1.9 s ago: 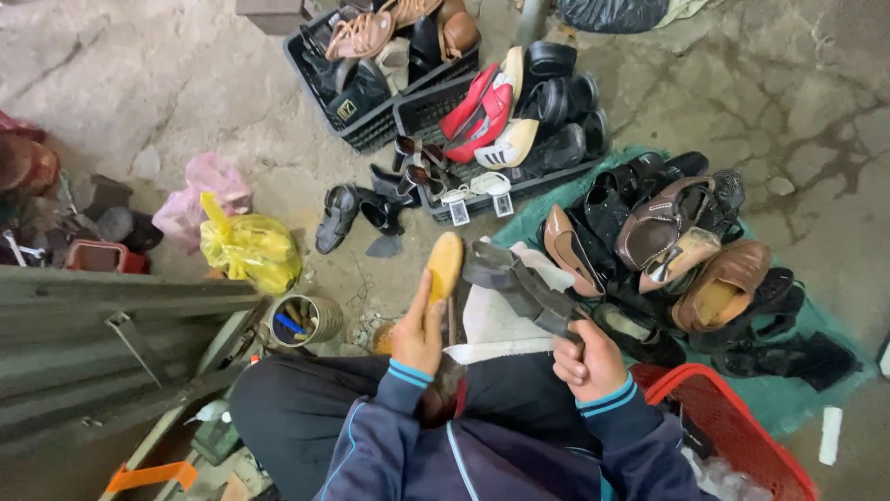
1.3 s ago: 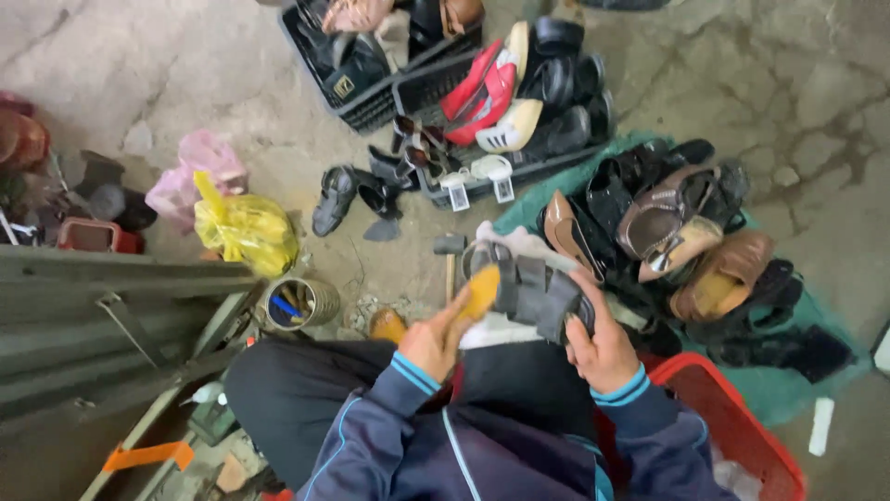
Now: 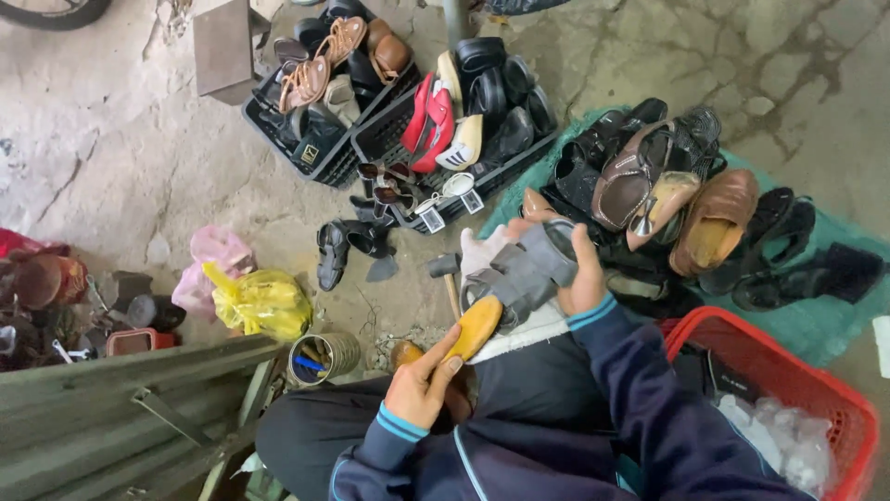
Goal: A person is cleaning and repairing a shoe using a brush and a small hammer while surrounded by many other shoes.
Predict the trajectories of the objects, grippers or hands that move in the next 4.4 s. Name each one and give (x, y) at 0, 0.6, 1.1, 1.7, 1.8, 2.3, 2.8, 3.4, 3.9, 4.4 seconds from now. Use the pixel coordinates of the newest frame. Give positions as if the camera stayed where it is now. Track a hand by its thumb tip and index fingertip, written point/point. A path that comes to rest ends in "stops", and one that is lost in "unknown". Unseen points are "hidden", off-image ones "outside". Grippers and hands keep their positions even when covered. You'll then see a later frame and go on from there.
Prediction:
yellow wooden shoe brush: (474, 330) (479, 311) (458, 299) (421, 289) (466, 298) (428, 295) (422, 292) (448, 294) (419, 273) (452, 290)
dark gray strapped sandal: (524, 271) (511, 259) (531, 249) (475, 291) (484, 284) (463, 297) (453, 284) (475, 286) (486, 283) (491, 280)
left hand: (455, 360)/(456, 328) (471, 339)/(470, 307) (453, 331)/(447, 308) (419, 325)/(405, 298) (459, 336)/(447, 303) (427, 333)/(412, 304) (424, 330)/(410, 300) (445, 333)/(430, 303) (416, 307)/(404, 283) (449, 329)/(443, 297)
right hand: (582, 226)/(530, 217) (563, 196)/(503, 206) (616, 203)/(545, 194) (515, 254)/(489, 231) (493, 258)/(479, 232) (480, 299)/(483, 280) (470, 292)/(449, 267) (492, 292)/(480, 263) (529, 289)/(521, 273) (521, 278)/(521, 267)

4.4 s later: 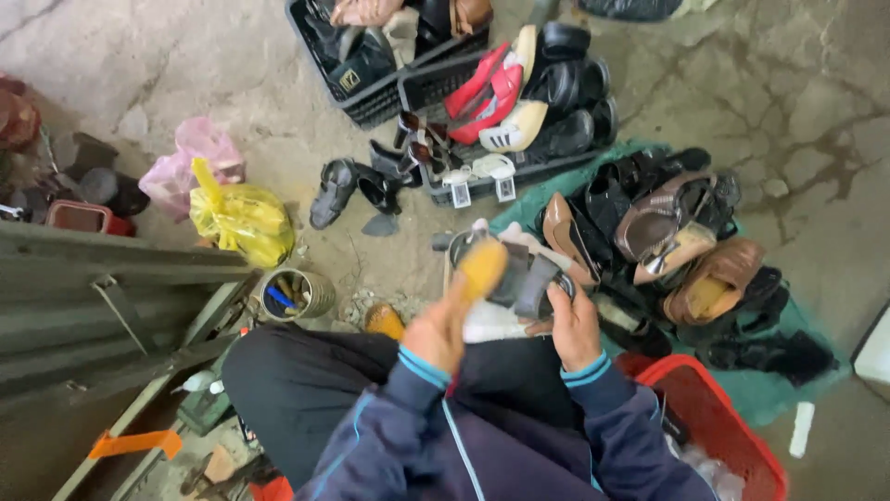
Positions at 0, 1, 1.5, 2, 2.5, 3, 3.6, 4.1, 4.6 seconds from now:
yellow wooden shoe brush: (477, 276) (410, 302) (504, 283) (489, 278) (399, 240) (407, 245) (428, 239) (477, 321) (467, 294)
dark gray strapped sandal: (517, 278) (536, 274) (483, 270) (491, 271) (505, 278) (494, 330) (480, 330) (519, 236) (489, 241)
left hand: (462, 313)/(465, 280) (399, 337)/(390, 299) (490, 318)/(490, 294) (470, 312)/(473, 281) (420, 271)/(381, 240) (420, 291)/(395, 239) (433, 286)/(408, 229) (458, 361)/(455, 329) (463, 336)/(461, 293)
right hand: (552, 287)/(549, 274) (524, 258)/(531, 242) (527, 246)/(505, 246) (532, 242)/(501, 248) (500, 288)/(499, 276) (543, 386)/(525, 379) (461, 336)/(466, 269) (545, 216)/(489, 214) (514, 227)/(471, 217)

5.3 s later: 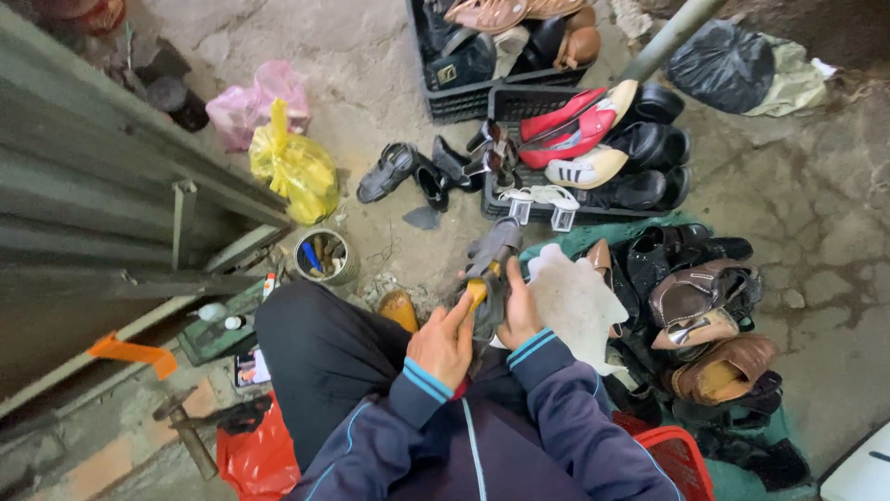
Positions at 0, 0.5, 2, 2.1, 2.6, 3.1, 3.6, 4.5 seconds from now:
yellow wooden shoe brush: (476, 294) (486, 290) (460, 290) (460, 282) (486, 291) (480, 302) (488, 322) (484, 297)
dark gray strapped sandal: (488, 276) (510, 252) (485, 255) (482, 259) (511, 249) (547, 232) (552, 232) (499, 263)
left hand: (467, 319)/(469, 293) (474, 330)/(478, 307) (461, 316)/(460, 287) (461, 299)/(461, 273) (474, 323)/(475, 294) (453, 343)/(464, 313) (458, 365)/(458, 332) (472, 321)/(473, 292)
right hand: (510, 258)/(486, 252) (525, 232)/(500, 226) (496, 236)/(478, 236) (496, 245)/(477, 240) (523, 230)/(502, 230) (574, 199)/(544, 203) (583, 221)/(547, 206) (529, 258)/(477, 256)

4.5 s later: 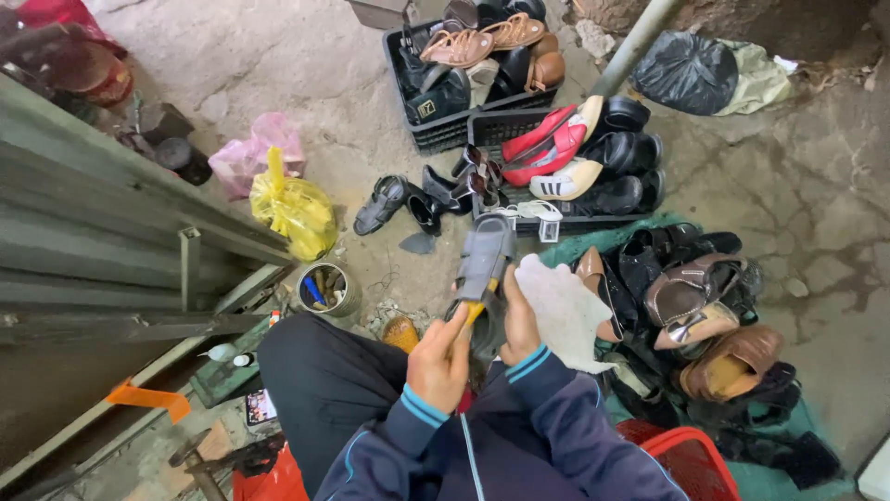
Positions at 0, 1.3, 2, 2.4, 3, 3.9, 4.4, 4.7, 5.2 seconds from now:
yellow wooden shoe brush: (473, 309) (490, 308) (529, 313) (515, 315) (512, 303) (512, 300) (506, 302) (530, 323) (522, 314)
dark gray strapped sandal: (484, 276) (587, 352) (591, 359) (587, 357) (575, 331) stops
left hand: (464, 333)/(462, 305) (472, 337)/(467, 303) (505, 341)/(515, 320) (500, 346)/(497, 307) (496, 328)/(499, 307) (496, 325)/(499, 304) (492, 329)/(492, 304) (514, 350)/(513, 332) (507, 342)/(506, 324)
right hand: (511, 268)/(463, 272) (566, 312)/(562, 331) (575, 324)/(564, 332) (645, 404)/(604, 390) (602, 344)/(580, 346) (601, 346)/(590, 348) (608, 348)/(597, 344) (601, 344)/(592, 341) (595, 345)/(592, 344)

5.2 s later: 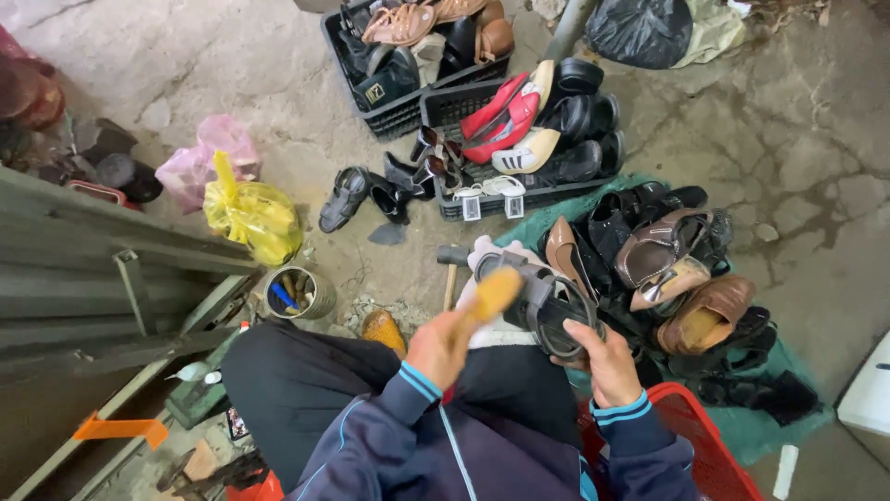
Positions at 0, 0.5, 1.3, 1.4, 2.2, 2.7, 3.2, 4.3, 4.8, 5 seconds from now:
yellow wooden shoe brush: (491, 296) (486, 286) (471, 267) (490, 284) (512, 309) (466, 286) (456, 284) (488, 276) (474, 263) (503, 281)
dark gray strapped sandal: (540, 303) (544, 303) (532, 307) (535, 317) (536, 323) (524, 318) (525, 316) (552, 307) (539, 298) (546, 294)
left hand: (479, 326)/(476, 309) (472, 313)/(471, 288) (450, 297)/(453, 269) (462, 312)/(472, 283) (486, 346)/(493, 314) (448, 321)/(447, 291) (439, 315)/(441, 287) (470, 303)/(471, 286) (465, 293)/(458, 268) (484, 314)/(489, 298)
right hand: (564, 319)/(563, 318) (568, 323)/(564, 329) (561, 341)/(563, 313) (556, 343)/(554, 311) (549, 354)/(552, 315) (554, 360)/(549, 315) (563, 343)/(549, 313) (584, 317)/(579, 316) (583, 336)/(570, 311) (563, 327)/(558, 305)

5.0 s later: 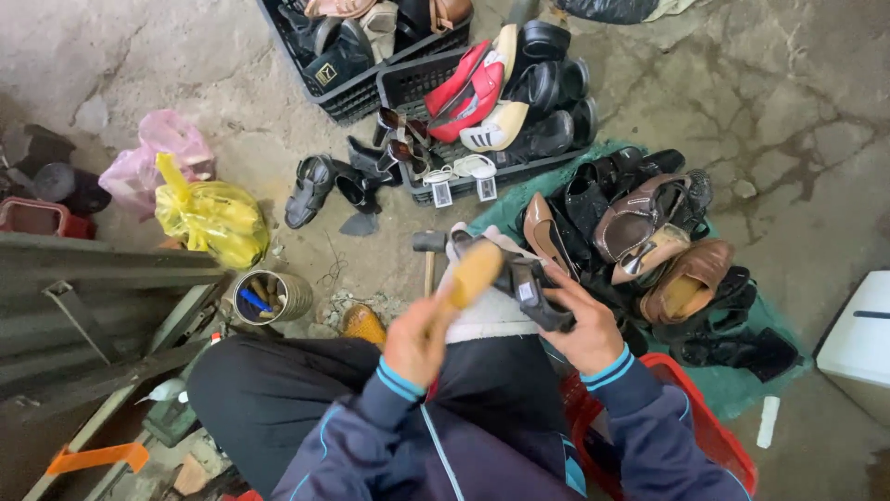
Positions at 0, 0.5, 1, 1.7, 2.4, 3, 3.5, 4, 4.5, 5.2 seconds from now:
yellow wooden shoe brush: (473, 276) (496, 278) (464, 276) (529, 291) (469, 264) (484, 271) (454, 268) (467, 308) (467, 296) (481, 277)
dark gray strapped sandal: (520, 284) (521, 275) (525, 286) (515, 260) (524, 285) (521, 282) (518, 295) (525, 303) (513, 297) (523, 305)
left hand: (456, 312)/(459, 295) (474, 315)/(476, 287) (446, 311)/(444, 278) (494, 333)/(502, 301) (449, 302)/(453, 273) (461, 310)/(467, 283) (435, 304)/(440, 274) (444, 343)/(448, 308) (442, 330)/(446, 302) (463, 310)/(468, 282)
right hand: (539, 316)/(532, 295) (513, 310)/(522, 285) (535, 327)/(538, 306) (530, 312)/(546, 281) (518, 323)/(536, 307) (525, 319)/(538, 305) (548, 336)/(541, 324) (549, 353)/(560, 306) (517, 295)/(508, 286) (574, 230)/(515, 254)

